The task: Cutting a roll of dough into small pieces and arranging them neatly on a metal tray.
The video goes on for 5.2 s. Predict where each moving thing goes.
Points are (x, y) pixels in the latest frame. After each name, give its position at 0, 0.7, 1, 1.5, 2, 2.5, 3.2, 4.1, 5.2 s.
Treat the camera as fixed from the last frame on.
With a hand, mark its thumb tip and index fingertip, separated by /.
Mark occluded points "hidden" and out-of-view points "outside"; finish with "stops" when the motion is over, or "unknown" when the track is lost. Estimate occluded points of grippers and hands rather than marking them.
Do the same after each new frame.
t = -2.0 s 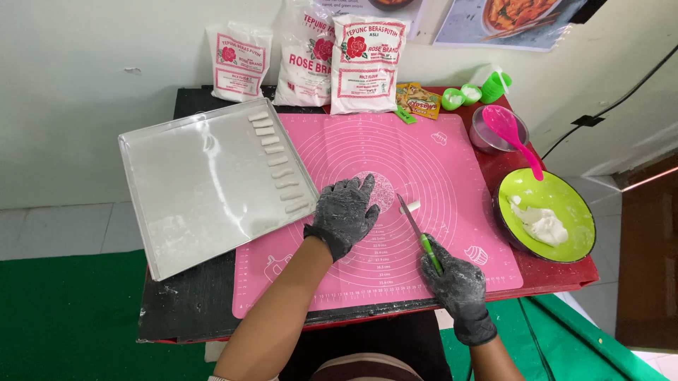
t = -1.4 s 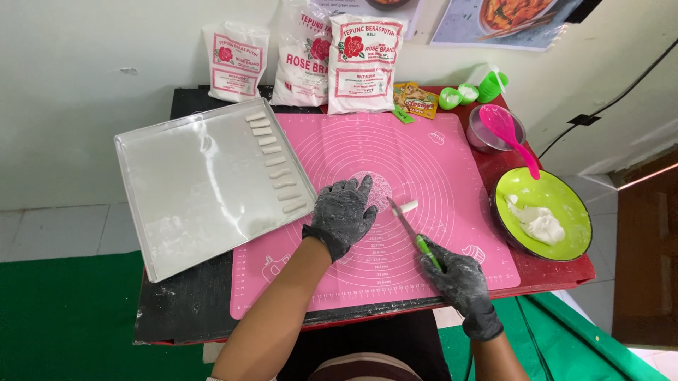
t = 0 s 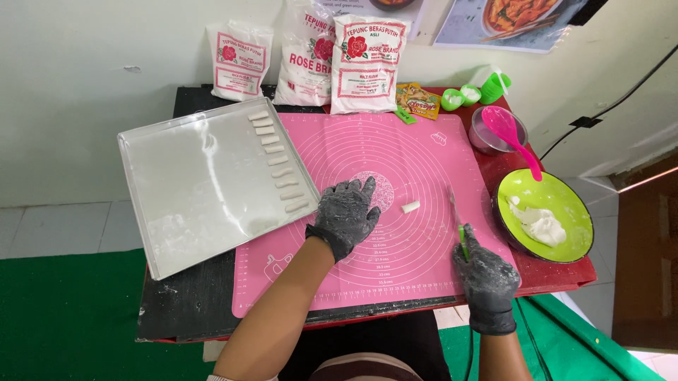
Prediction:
knife with green handle: (461, 230) (519, 237) (507, 241) (502, 252) (487, 239) (450, 229) (448, 232) (449, 224) (433, 225)
tiny dough scrap: (451, 198) hidden hidden hidden (470, 219) (470, 219) hidden hidden hidden
right hand: (459, 245)/(471, 224) (511, 250)/(528, 231) (506, 262)/(516, 240) (498, 269)/(514, 250) (479, 255)/(495, 234) (449, 245)/(457, 227) (537, 206)/(545, 194) (441, 231)/(450, 219) (437, 238)/(438, 221)

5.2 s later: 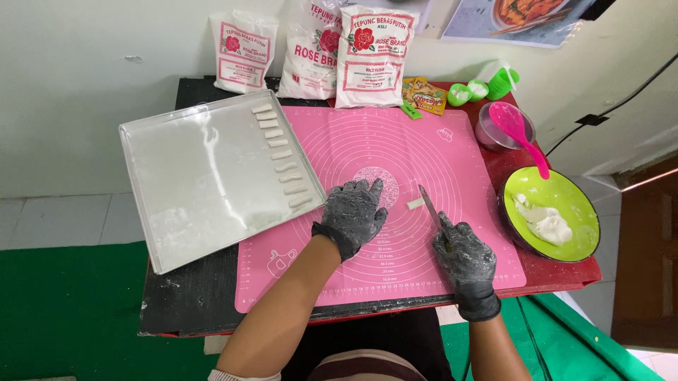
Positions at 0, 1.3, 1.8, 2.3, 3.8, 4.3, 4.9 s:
knife with green handle: (438, 222) (466, 225) (461, 233) stops
left hand: (382, 211)/(378, 184) (382, 212)/(378, 184) (383, 212)/(378, 185) (382, 212)/(378, 185) (368, 177)/(367, 150) (362, 164)/(360, 141) (360, 163)/(356, 141)
right hand: (441, 235)/(442, 218) (468, 236)/(470, 218) (455, 203)/(459, 185) (485, 193)/(489, 191) (409, 247)/(410, 205) (397, 209)/(397, 173) (425, 255)/(417, 218)

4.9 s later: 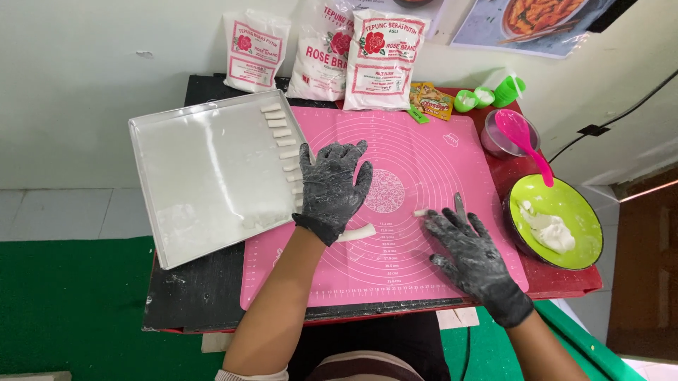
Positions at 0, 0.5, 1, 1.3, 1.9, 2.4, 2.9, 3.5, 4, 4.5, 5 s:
short white dough piece: (422, 213) (422, 214) (422, 216) (422, 217) (422, 217) (419, 211) (423, 166) (293, 187) (276, 205) (271, 213) (271, 214)
left hand: (368, 165)/(365, 143) (369, 166)/(367, 144) (367, 164)/(364, 143) (368, 164)/(365, 143) (372, 168)/(370, 147) (373, 170)/(371, 150) (336, 148)/(336, 122) (154, 132)/(147, 114) (167, 127)/(161, 110) (173, 128)/(169, 114) (173, 130)/(170, 114)
right hand: (429, 259)/(422, 222) (404, 234)/(407, 195) (403, 234)/(404, 194) (464, 256)/(459, 223) (423, 229)/(421, 206) (417, 217)/(415, 207) (435, 164)/(425, 156) (295, 183)/(286, 174) (281, 203)/(272, 197) (278, 213)/(271, 208) (278, 221)/(269, 214)

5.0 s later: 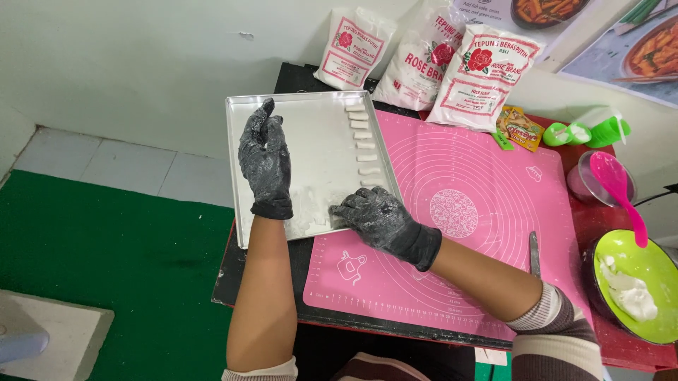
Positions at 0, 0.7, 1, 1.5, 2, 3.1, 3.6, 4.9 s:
long white dough roll: (418, 251) (418, 251) (418, 251) (418, 251) (418, 251) (423, 251) (413, 250) (407, 234)
left hand: (273, 116)/(273, 101) (274, 119)/(269, 103) (275, 121)/(270, 104) (274, 120)/(270, 103) (283, 119)/(280, 100) (443, 236)/(449, 227) (417, 268)/(423, 243) (420, 266)/(419, 247)
right hand: (347, 222)/(339, 214) (344, 218)/(333, 213) (361, 214)/(342, 205) (364, 216)/(345, 200) (436, 206)/(419, 187) (439, 259)/(435, 236) (417, 267)/(419, 248) (418, 241)/(416, 231)

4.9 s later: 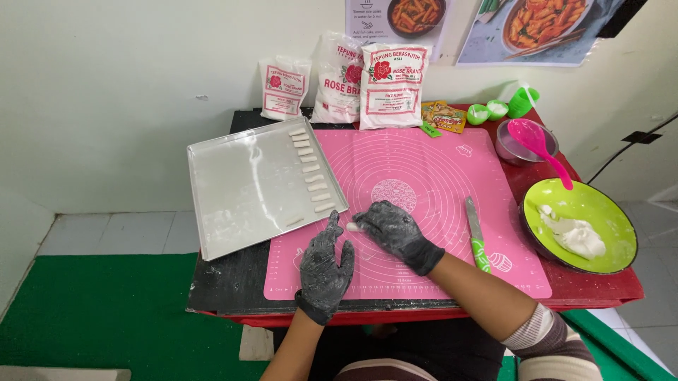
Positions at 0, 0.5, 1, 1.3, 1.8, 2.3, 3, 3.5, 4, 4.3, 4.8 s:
long white dough roll: (359, 226) (359, 224) (407, 178) (407, 175) (404, 185) (402, 187) (397, 191) stops
left hand: (351, 241)/(342, 224) (350, 242)/(340, 226) (352, 245)/(339, 222) (359, 251)/(354, 228) (361, 252)/(355, 229) stops
right hand: (357, 226)/(356, 218) (353, 229)/(350, 219) (408, 172)/(401, 172) (397, 174)/(404, 167) (383, 148)/(391, 131) (383, 189)/(383, 166) (367, 164)/(372, 143) (378, 189)/(379, 165) (392, 218)/(388, 194) (369, 164)/(375, 145) (374, 183)/(380, 159)

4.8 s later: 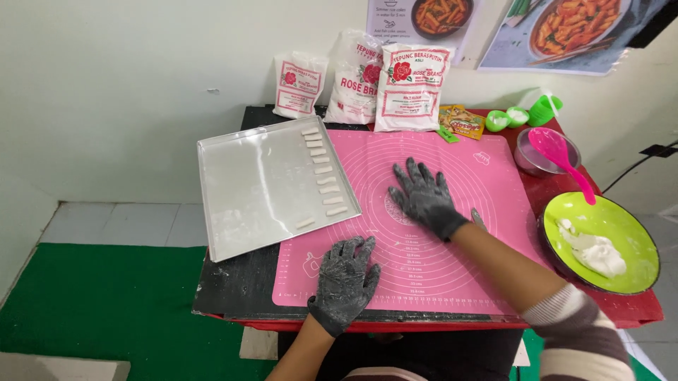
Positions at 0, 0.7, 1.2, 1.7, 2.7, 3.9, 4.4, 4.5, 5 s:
long white dough roll: (411, 200) (412, 203) (409, 205) hidden hidden (410, 219) (409, 213) (409, 211) (409, 206)
right hand: (389, 187)/(395, 163) (388, 169)/(402, 148) (387, 174)/(401, 152) (407, 233)/(408, 202) (394, 201)/(404, 177) (386, 190)/(397, 166) (398, 216)/(406, 189) (392, 201)/(401, 176) (377, 166)/(390, 143)

